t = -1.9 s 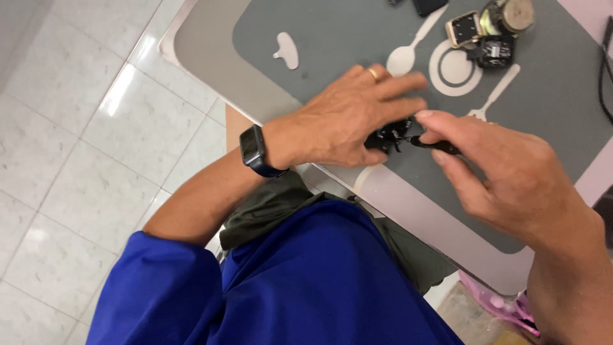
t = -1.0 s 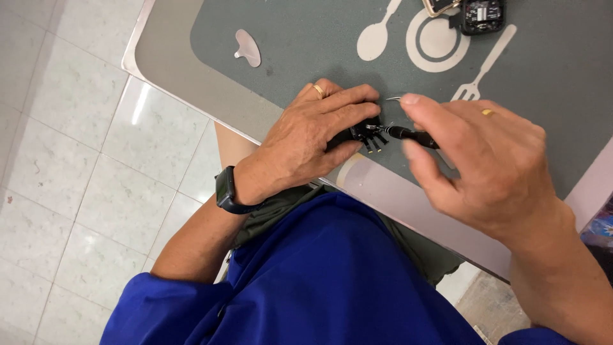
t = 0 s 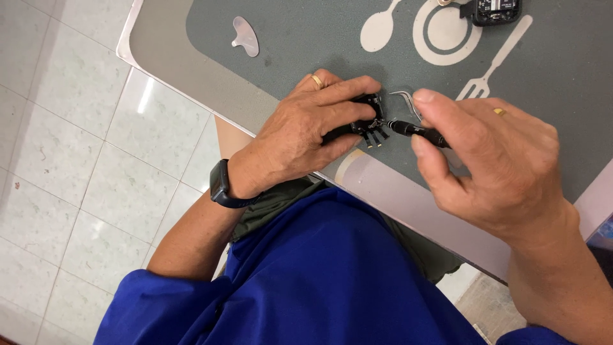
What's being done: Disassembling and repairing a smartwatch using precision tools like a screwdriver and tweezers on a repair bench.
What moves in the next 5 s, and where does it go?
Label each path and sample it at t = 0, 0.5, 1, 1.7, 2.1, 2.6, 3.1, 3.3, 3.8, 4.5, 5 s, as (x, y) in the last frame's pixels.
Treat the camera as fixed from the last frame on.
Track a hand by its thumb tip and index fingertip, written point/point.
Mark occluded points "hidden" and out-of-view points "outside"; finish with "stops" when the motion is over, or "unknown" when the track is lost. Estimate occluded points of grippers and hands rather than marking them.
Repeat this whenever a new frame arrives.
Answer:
black precision screwdriver: (423, 133) (422, 134) (427, 132) (430, 131) (430, 133) (427, 133) (402, 122) (404, 122) (404, 124) (426, 105) outside
open black smartwatch body with flex cables: (365, 114) (364, 113) (363, 113) (364, 112) (362, 112) (363, 114) (361, 115) (360, 114) (358, 115) (365, 107) (331, 62)
left hand: (365, 132)/(373, 115) (364, 129)/(373, 116) (364, 131)/(376, 103) (364, 131)/(374, 107) (365, 131)/(375, 111) (367, 133)/(378, 119) (364, 133)/(377, 120) (364, 134)/(378, 119) (366, 131)/(380, 119) (367, 127)/(368, 123) (334, 86)/(347, 65)
right hand: (422, 122)/(425, 101) (422, 124)/(422, 106) (425, 123)/(427, 100) (429, 120)/(440, 95) (428, 120)/(436, 98) (420, 126)/(426, 97) (414, 112)/(410, 97) (408, 120)/(415, 97) (402, 114)/(413, 93) (453, 106)/(439, 126) outside

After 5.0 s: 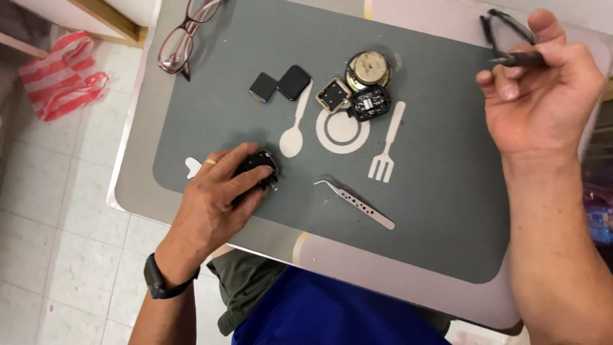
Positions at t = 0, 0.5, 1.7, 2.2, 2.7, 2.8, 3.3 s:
black precision screwdriver: (522, 59) (473, 63) (460, 56) (459, 50) (466, 50) stops
round metal speaker with magnet: (369, 71) (369, 71) (376, 67) (380, 46) (368, 32) (367, 30) (337, 7)
left hand: (266, 186)/(270, 170) (346, 119)/(338, 69) (357, 78)/(389, 36) (358, 63)/(403, 30) (364, 67)/outside (361, 65)/outside (317, 0)/(335, 21)
right hand: (540, 55)/(532, 20) (492, 52)/(484, 26) (480, 40)/(478, 10) (486, 33)/(478, 7) (485, 36)/(485, 5) (484, 36)/(483, 5) (482, 37)/(479, 8)

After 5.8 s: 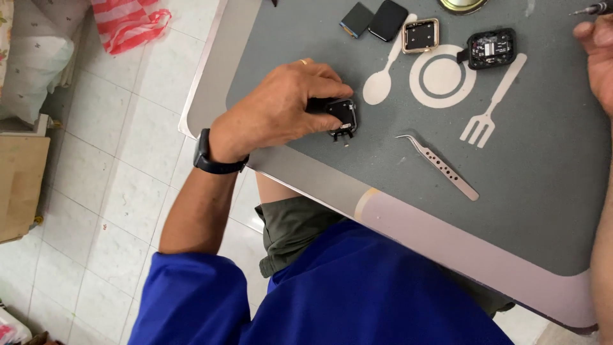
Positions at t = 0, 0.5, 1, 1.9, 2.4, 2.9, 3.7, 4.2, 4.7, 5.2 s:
black precision screwdriver: hidden hidden (595, 14) (401, 130) (409, 133) (402, 140) (396, 143) (404, 147) stops
open black smartwatch body with flex cables: (340, 115) (340, 119) (347, 128) (354, 145) stops
left hand: (341, 126)/(353, 99) (348, 127)/(352, 102) (334, 151)/(365, 101) (349, 166)/(331, 116) (359, 164)/(347, 125) (359, 163)/(349, 127) (359, 161)/(347, 128) (358, 158)/(351, 127) stops

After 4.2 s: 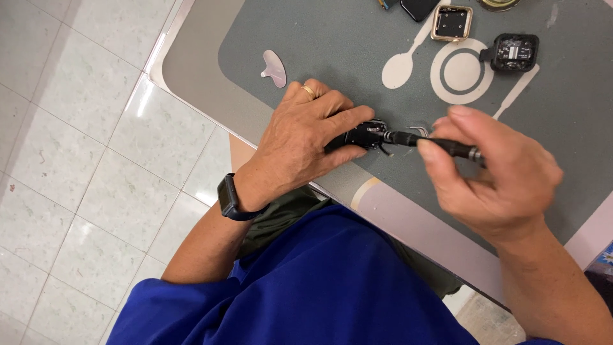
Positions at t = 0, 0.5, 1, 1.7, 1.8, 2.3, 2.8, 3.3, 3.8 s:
black precision screwdriver: (431, 144) (433, 138) (432, 141) (447, 140) (448, 141) (441, 139) (436, 136) (448, 137) (447, 138)
right hand: (429, 130)/(457, 113) (436, 123)/(455, 105) (432, 125)/(449, 108) (446, 122)/(466, 105) (449, 123)/(466, 106) (442, 122)/(460, 106) (436, 122)/(455, 103) (450, 119)/(470, 102) (446, 120)/(466, 102)

